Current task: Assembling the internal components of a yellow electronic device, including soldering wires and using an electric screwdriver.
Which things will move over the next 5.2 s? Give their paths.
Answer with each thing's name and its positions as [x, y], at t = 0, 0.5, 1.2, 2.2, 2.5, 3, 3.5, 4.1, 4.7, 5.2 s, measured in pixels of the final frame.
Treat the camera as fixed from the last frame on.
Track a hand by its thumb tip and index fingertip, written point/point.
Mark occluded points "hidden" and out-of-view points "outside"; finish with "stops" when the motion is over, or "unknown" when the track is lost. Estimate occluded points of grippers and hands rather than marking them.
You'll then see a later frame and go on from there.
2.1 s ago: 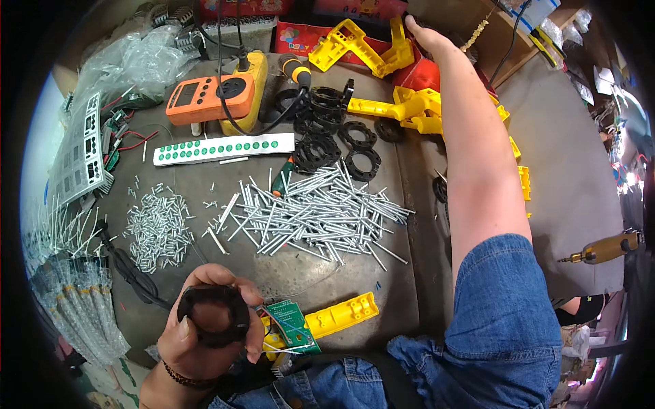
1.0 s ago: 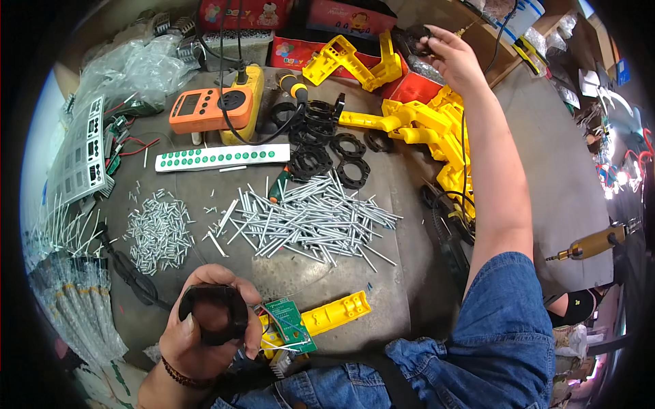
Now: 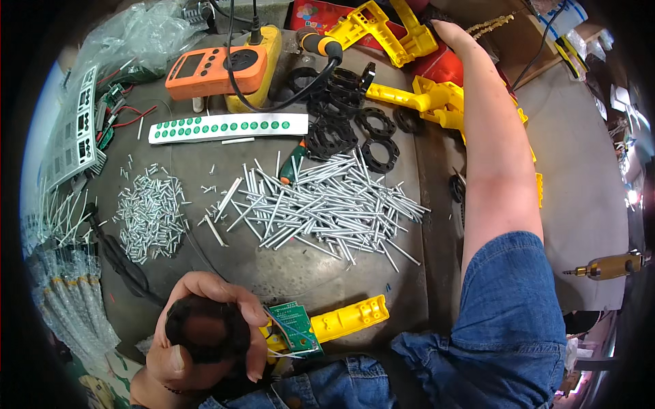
black plastic ring: [428, 22] [454, 40] hidden hidden hidden hidden hidden hidden hidden hidden
yellow device with circuit board and bubble-wrapped blade: [299, 329] [299, 329] [299, 329] [299, 329] [299, 329] [283, 346] [267, 333] [265, 331] [277, 327] [319, 299]
left hand: [168, 356]/[218, 281] [155, 311]/[217, 248] unknown
right hand: [425, 20]/[431, 23] [458, 45]/[456, 28] [454, 246]/[446, 227] [393, 340]/[387, 338] [351, 325]/[347, 309] [321, 393]/[330, 393] [316, 388]/[314, 385] [316, 391]/[312, 388] [307, 396]/[307, 387] [314, 385]/[309, 387]

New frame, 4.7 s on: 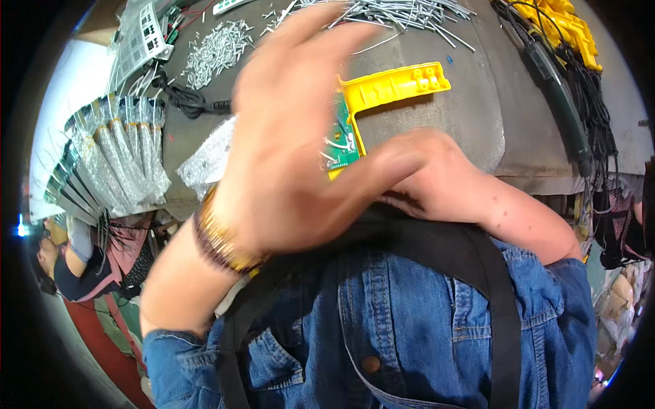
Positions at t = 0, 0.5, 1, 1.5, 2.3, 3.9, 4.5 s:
yellow device with circuit board and bubble-wrapped blade: [343, 128] [404, 86] [337, 119] [334, 113] [334, 139] stops
black electric screwdriver: [556, 100] [556, 100] [556, 100] [556, 100] [605, 92] outside hidden
short silver screw: hidden hidden hidden hidden hidden [339, 108] [303, 121]
left hand: [378, 148]/[373, 29] [430, 137]/[402, 79] [326, 101]/[328, 94] [325, 114]/[335, 99] [263, 33]/[260, 32] [320, 126]/[318, 112] [309, 127]/[284, 91]
right hand: [370, 200]/[371, 185] [382, 190]/[375, 193] [372, 196]/[370, 155] [386, 193]/[375, 140] [619, 124]/[587, 39] unknown

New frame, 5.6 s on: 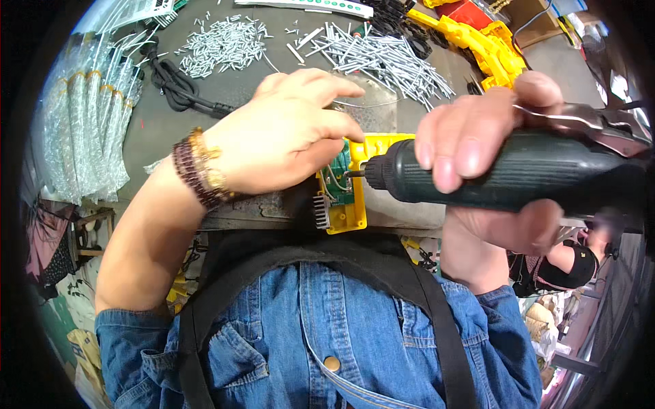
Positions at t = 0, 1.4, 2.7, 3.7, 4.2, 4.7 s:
black electric screwdriver: [512, 172] [502, 162] [486, 165] [476, 165] [460, 150] [556, 119]
left hand: [322, 150]/[357, 131] [320, 147]/[347, 143] [322, 150]/[345, 143] [322, 151]/[341, 144] [326, 153]/[347, 142] [318, 154]/[337, 140]
right hand: [555, 251]/[487, 38] [491, 239]/[438, 56] [457, 262]/[452, 62] [471, 293]/[452, 71] [449, 234]/[434, 73] [592, 164]/[537, 77]

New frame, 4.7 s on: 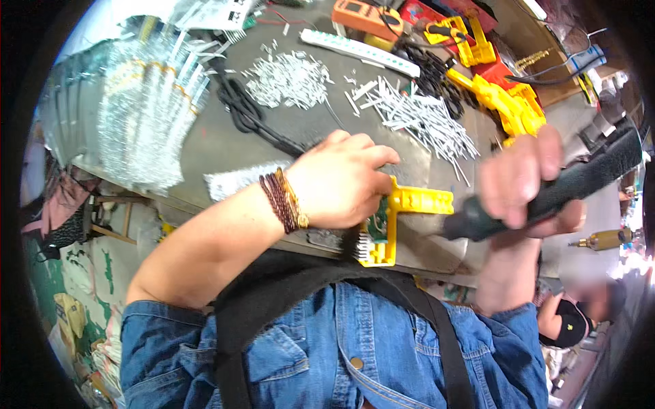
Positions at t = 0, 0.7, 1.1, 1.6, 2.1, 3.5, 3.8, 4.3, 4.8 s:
yellow device with circuit board and bubble-wrapped blade: [381, 213] [382, 205] [382, 205] [387, 210] [362, 202] [298, 128] [296, 127] [297, 129] [298, 135]
black electric screwdriver: [548, 189] [515, 190] [507, 191] stops
black bundled power cord: [242, 106] [294, 70] [523, 210] [506, 233] [476, 220] outside outside outside outside
left hand: [362, 194]/[379, 185] [266, 63]/[302, 46] [365, 203]/[394, 171] [365, 214]/[387, 186] [300, 222]/[325, 163] [243, 179]/[246, 142] [284, 182]/[290, 107] [285, 192]/[284, 105] [273, 213]/[243, 136]
right hand: [572, 221]/[539, 158] [496, 183]/[496, 161] [524, 201]/[511, 197] [454, 221]/[458, 210] [508, 235]/[514, 212] [388, 7]/[397, 3] stops

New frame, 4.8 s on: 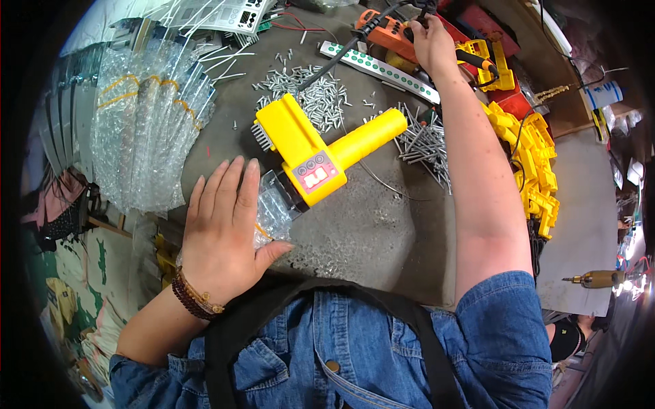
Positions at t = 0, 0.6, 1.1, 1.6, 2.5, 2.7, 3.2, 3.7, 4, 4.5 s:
yellow device with circuit board and bubble-wrapped blade: [309, 169] [302, 168] [302, 169] [268, 279] [344, 246] [353, 245] [357, 238] [357, 236] [366, 237] [360, 233]
black bundled power cord: [404, 10] outside outside [526, 55] [476, 278] stops
yellow housing cover: hidden hidden hidden hidden [554, 231] [554, 231] [550, 212] [517, 260] [433, 330] [447, 306]
left hand: [278, 246]/[249, 165] [282, 247]/[248, 167] [266, 239]/[247, 166] [255, 260]/[247, 208] [355, 291]/[344, 273] [365, 259]/[371, 249] [353, 283]/[389, 252] [366, 290]/[391, 254] [373, 291]/[398, 255] [392, 275]/[413, 253]
right hand: [411, 22]/[424, 17] [409, 24]/[421, 18] [407, 23]/[418, 18] [482, 56]/[482, 38] [444, 274]/[441, 263] [451, 270]/[447, 257] [542, 220]/[550, 217] [527, 283]/[534, 276] [438, 368]/[422, 303] [417, 334]/[412, 306]

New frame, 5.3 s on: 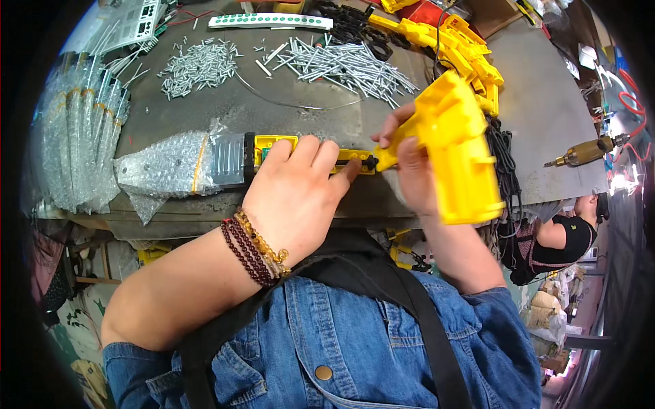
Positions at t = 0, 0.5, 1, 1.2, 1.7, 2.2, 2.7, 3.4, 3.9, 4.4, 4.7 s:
yellow device with circuit board and bubble-wrapped blade: [278, 164] [288, 169] [292, 157] [291, 148] [294, 163] [293, 164] [286, 167] [297, 173] [308, 180] [306, 163] [306, 163]
yellow housing cover: [452, 143] [305, 175] [302, 164] [300, 150] [301, 170] [300, 173] [298, 176] [305, 182] [316, 192] [317, 175] [317, 175]
long silver screw: hidden hidden hidden hidden hidden hidden [408, 109] [333, 167] [338, 164] [343, 161] [343, 161]
left hand: [328, 201]/[352, 164] [280, 278]/[304, 213] [271, 222]/[289, 157] [266, 207]/[293, 153] [292, 116]/[276, 122] [284, 126]/[278, 131] [262, 70]/[257, 65] [326, 107]/[348, 76] [336, 129]/[350, 118] [146, 116]/[142, 97] [146, 114]/[136, 114]
right hand: [409, 140]/[397, 111] [337, 182]/[328, 138] [309, 225]/[270, 175] [303, 226]/[281, 211] [367, 136]/[381, 196] [331, 86]/[341, 120] [409, 122]/[410, 115] [353, 170]/[346, 162] [335, 165]/[328, 157] [247, 57]/[251, 52] [269, 72]/[266, 65]

